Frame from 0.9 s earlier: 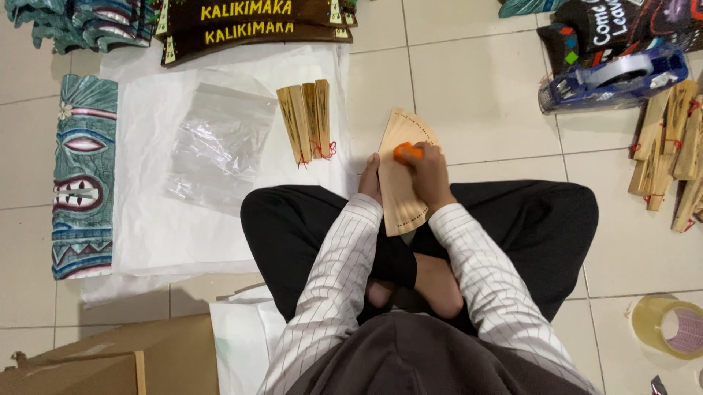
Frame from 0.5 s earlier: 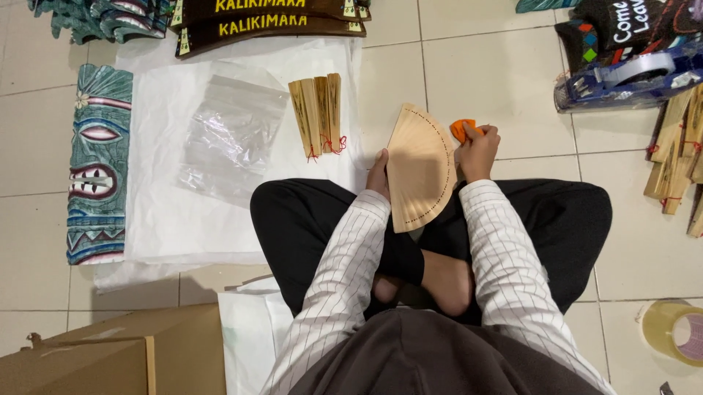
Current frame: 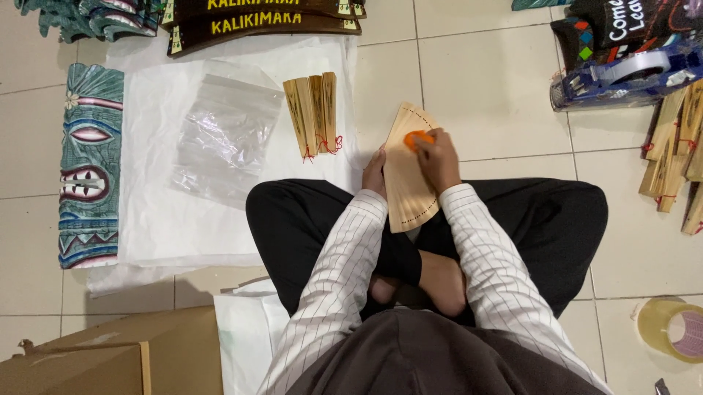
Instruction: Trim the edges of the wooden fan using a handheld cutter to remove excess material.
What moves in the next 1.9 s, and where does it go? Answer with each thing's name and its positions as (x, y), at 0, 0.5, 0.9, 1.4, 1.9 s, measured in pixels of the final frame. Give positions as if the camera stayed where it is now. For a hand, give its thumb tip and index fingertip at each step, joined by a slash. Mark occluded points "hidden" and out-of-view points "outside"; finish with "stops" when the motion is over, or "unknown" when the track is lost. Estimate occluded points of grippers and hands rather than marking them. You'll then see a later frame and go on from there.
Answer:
orange handheld tool: (418, 140) (436, 127) (419, 135) (430, 121) (415, 131)
left hand: (377, 150)/(381, 144) (378, 148)/(383, 141) (380, 149)/(386, 144) (395, 156)/(386, 146) (398, 165)/(391, 146)
right hand: (417, 147)/(413, 141) (440, 131)/(439, 119) (416, 141)/(414, 135) (430, 125)/(431, 116) (416, 134)/(410, 129)

